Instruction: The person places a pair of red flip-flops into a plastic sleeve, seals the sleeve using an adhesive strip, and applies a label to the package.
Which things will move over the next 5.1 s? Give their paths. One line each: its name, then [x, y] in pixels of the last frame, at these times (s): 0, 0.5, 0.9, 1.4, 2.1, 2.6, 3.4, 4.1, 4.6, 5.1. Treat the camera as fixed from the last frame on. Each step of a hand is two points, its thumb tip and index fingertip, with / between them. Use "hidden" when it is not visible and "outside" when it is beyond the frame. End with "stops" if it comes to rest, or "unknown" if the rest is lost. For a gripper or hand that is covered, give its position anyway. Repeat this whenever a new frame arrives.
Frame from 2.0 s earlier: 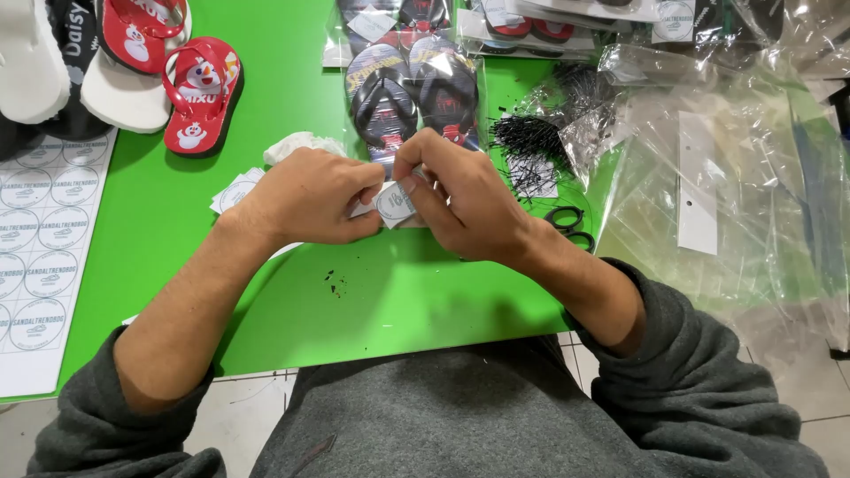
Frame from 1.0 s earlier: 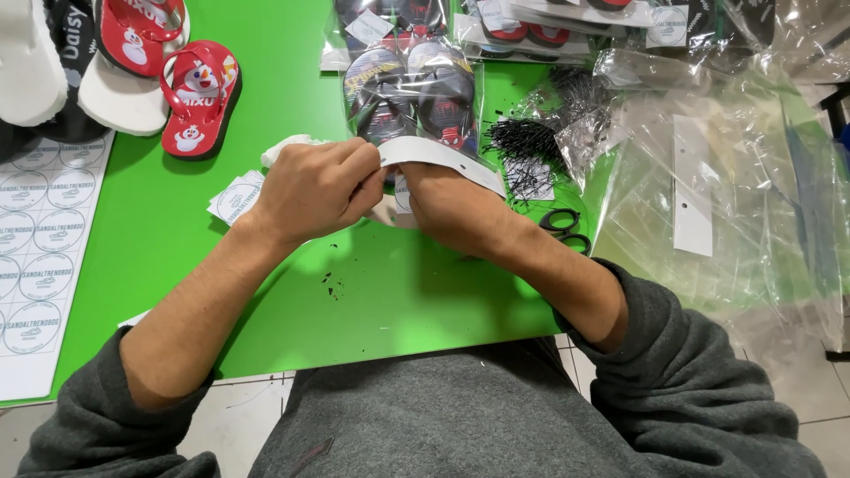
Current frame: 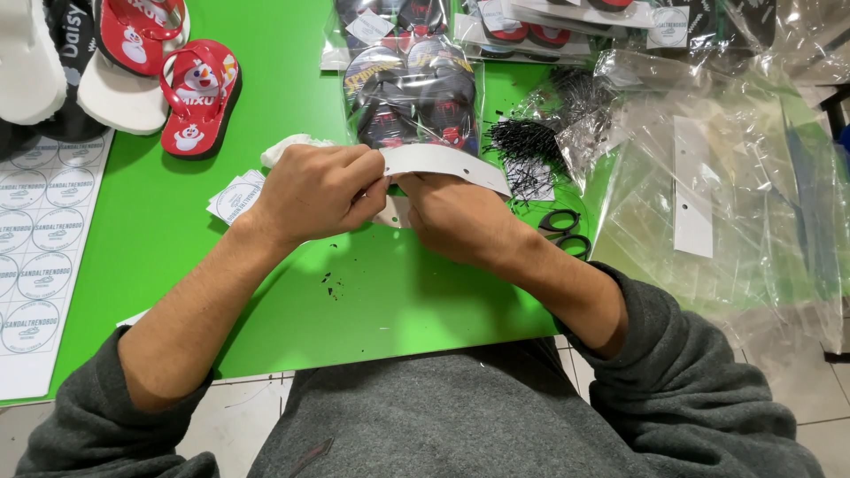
clear sleeve with dark Spider-Man flip-flops: [413, 112] [414, 113] [409, 113] [410, 123] [410, 122] [410, 118] [408, 105] [403, 84] [406, 85] [398, 66]
small white logo label: hidden hidden hidden [401, 158] [401, 159] [400, 156] [402, 158] [392, 95] [395, 86] hidden
left hand: [380, 168]/[361, 182] [385, 181]/[358, 188] [379, 179]/[359, 180] [384, 233]/[382, 206] [390, 228]/[385, 203] [389, 220]/[379, 196] [377, 187]/[368, 170] [330, 109]/[317, 94] [344, 121]/[309, 81] [325, 109]/[280, 61]
right hand: [410, 196]/[400, 180] [409, 209]/[401, 200] [417, 218]/[418, 234] [464, 163]/[473, 177] [427, 221]/[437, 198] [436, 212]/[427, 193] [451, 183]/[450, 171] [464, 119]/[461, 120] [466, 153]/[497, 85] [467, 83]/[497, 43]

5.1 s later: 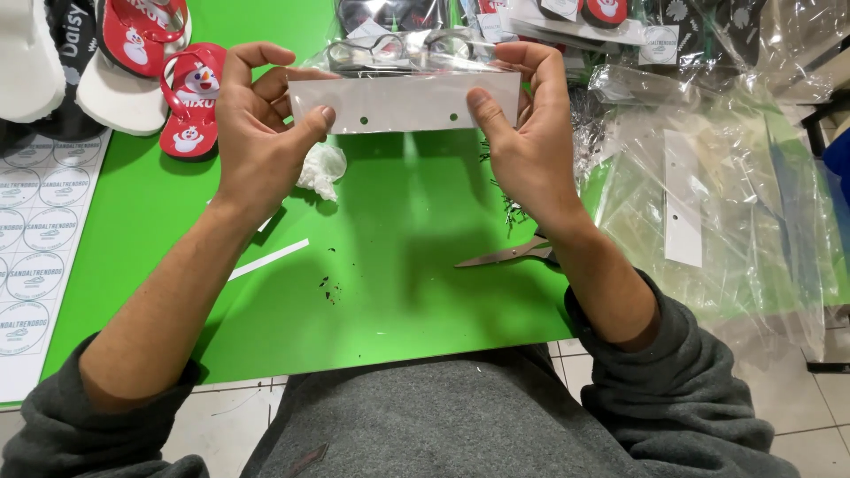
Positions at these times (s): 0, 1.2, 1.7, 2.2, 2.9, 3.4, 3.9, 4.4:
clear sleeve with dark Spider-Man flip-flops: [404, 73] [391, 80] [399, 74] [398, 73] [394, 74] [394, 72] [395, 84] [399, 92]
left hand: [331, 113]/[288, 65] [297, 96]/[260, 61] [285, 78]/[261, 60] [285, 78]/[251, 64] [292, 72]/[235, 52] [318, 100]/[291, 65] [312, 98]/[293, 95] [329, 107]/[318, 114]
right hand: [471, 91]/[500, 54] [469, 94]/[419, 120] [473, 91]/[472, 92] [494, 78]/[510, 101] [486, 77]/[523, 106] [456, 103]/[499, 109] [459, 130]/[487, 74] [462, 144]/[476, 101]

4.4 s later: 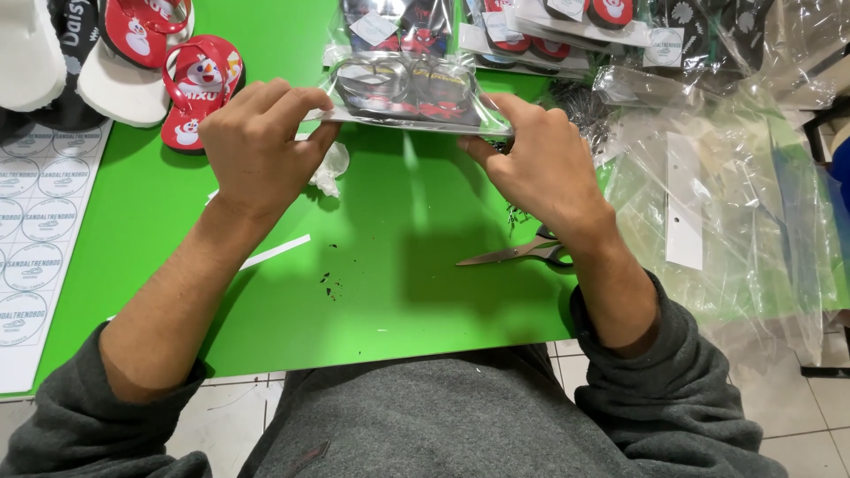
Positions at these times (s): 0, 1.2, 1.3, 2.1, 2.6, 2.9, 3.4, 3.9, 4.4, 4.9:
clear sleeve with dark Spider-Man flip-flops: [405, 90] [405, 62] [405, 60] [393, 44] [389, 3] outside [406, 12] [400, 18] stops
red snowman flip-flop (left foot): [142, 21] [142, 21] [142, 21] [142, 21] [142, 21] [142, 21] [142, 21] [142, 21] [142, 21] outside
left hand: [333, 104]/[322, 111] [356, 117]/[320, 94] [353, 113]/[321, 95] [320, 95]/[284, 67] [319, 36]/[275, 15] [338, 18]/outside [352, 48]/[324, 32] [280, 71]/[272, 69] [137, 39]/[116, 18] [180, 61]/[174, 31]
right hand: [467, 143]/[480, 101] [495, 112]/[486, 63] [485, 107]/[481, 59] [460, 104]/[481, 44] [489, 94]/[510, 44] [498, 91]/[522, 38] [478, 118]/[488, 63] [443, 172]/[443, 127] [432, 188]/[428, 142] [433, 195]/[428, 151]

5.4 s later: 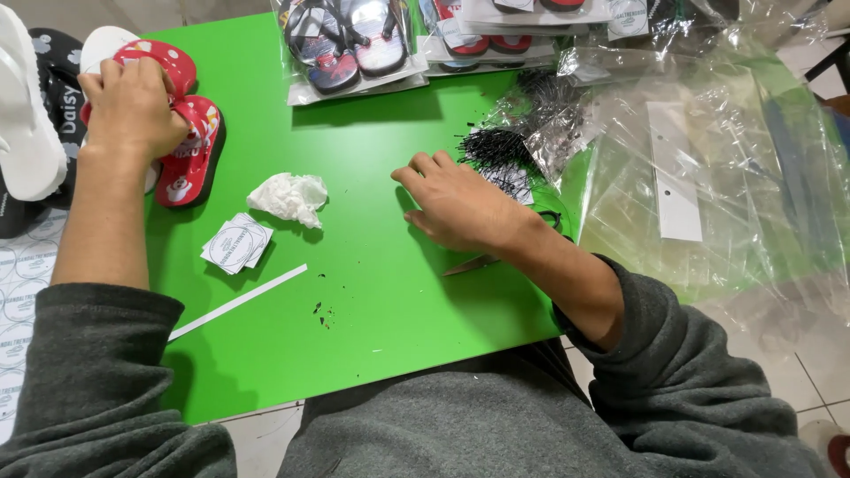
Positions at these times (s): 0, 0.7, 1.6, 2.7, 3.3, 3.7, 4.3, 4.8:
red snowman flip-flop (left foot): [146, 73] [176, 61] [347, 214] [340, 249] [353, 257] stops
red snowman flip-flop (right foot): [190, 150] [200, 127] [390, 270] [398, 271] [412, 247] stops
left hand: [166, 115]/[158, 95] [164, 86]/[158, 66] [371, 235]/[364, 219] [340, 219]/[357, 193] [353, 232]/[357, 208] [350, 234]/[362, 213] [349, 221]/[360, 210] [347, 221]/[362, 211]
right hand: [408, 218]/[397, 175] [409, 222]/[401, 182] [418, 152]/[416, 151] [405, 227]/[404, 204] [410, 204]/[404, 182] [438, 152]/[401, 140] [458, 149]/[456, 139] [478, 204]/[489, 193]

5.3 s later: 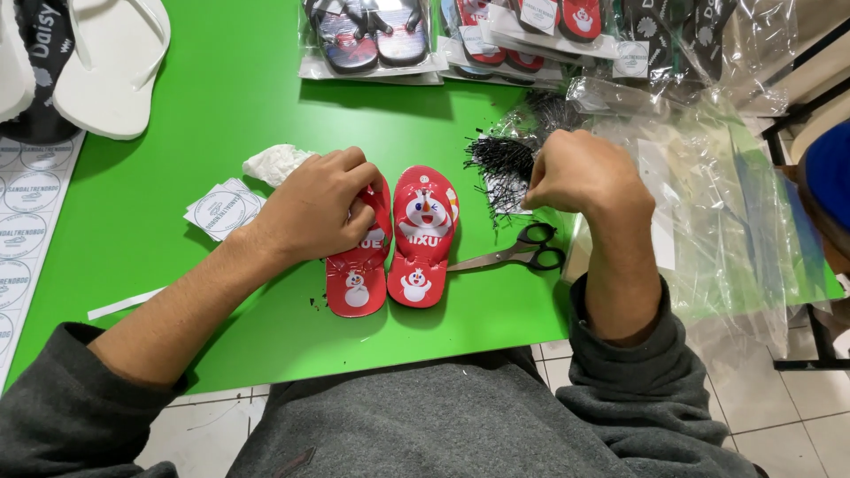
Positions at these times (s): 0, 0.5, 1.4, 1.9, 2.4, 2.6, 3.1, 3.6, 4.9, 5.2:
red snowman flip-flop (left foot): [359, 243] [359, 243] [358, 245] [358, 245] [358, 245] [358, 245] [358, 245] [358, 245] [367, 230] [369, 229]
thin black loop fastener: [519, 208] [495, 200] [426, 200] [422, 196] [418, 199] [418, 199] [431, 203] [434, 214] [412, 214] [413, 213]
left hand: [363, 206]/[373, 195] [363, 207]/[374, 198] [390, 184]/[390, 161] [390, 181]/[393, 182] [398, 190]/[394, 189] [399, 191]/[395, 191] [393, 194]/[375, 199] [393, 208]/[346, 217] [390, 209]/[368, 212] [391, 209]/[367, 211]
right hand: [523, 203]/[529, 203] [498, 197]/[513, 198] [465, 215]/[459, 218] [460, 207]/[456, 212] [439, 206]/[444, 204] [437, 203]/[445, 206] [463, 199]/[483, 205] [477, 206]/[486, 211] [433, 208]/[443, 211] [437, 208]/[444, 211]

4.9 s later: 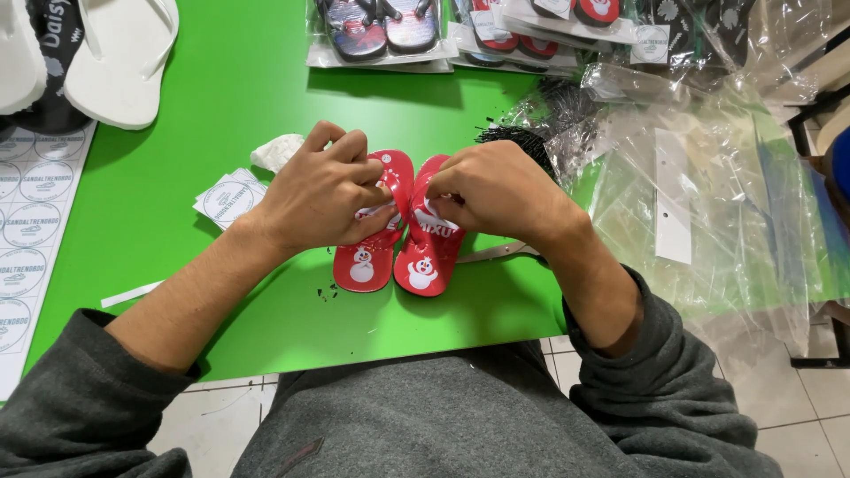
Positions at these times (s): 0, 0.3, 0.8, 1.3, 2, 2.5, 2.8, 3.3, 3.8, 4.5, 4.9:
thin black loop fastener: [418, 206] [420, 205] [408, 207] [408, 205] [410, 193] [412, 180] [411, 176] [410, 182] stops
left hand: [396, 201]/[374, 204] [397, 200]/[373, 202] [390, 211]/[388, 204] [394, 210]/[385, 207] [402, 189]/[394, 187] [403, 181]/[403, 177] [401, 181]/[403, 179] [403, 191]/[398, 191] stops
right hand: [440, 200]/[450, 203] [444, 199]/[452, 203] [423, 203]/[431, 210] [425, 207]/[423, 206] [418, 192]/[420, 191] [416, 183]/[413, 170] [415, 177]/[415, 171] [416, 174]/[412, 172] [413, 183]/[408, 181] stops

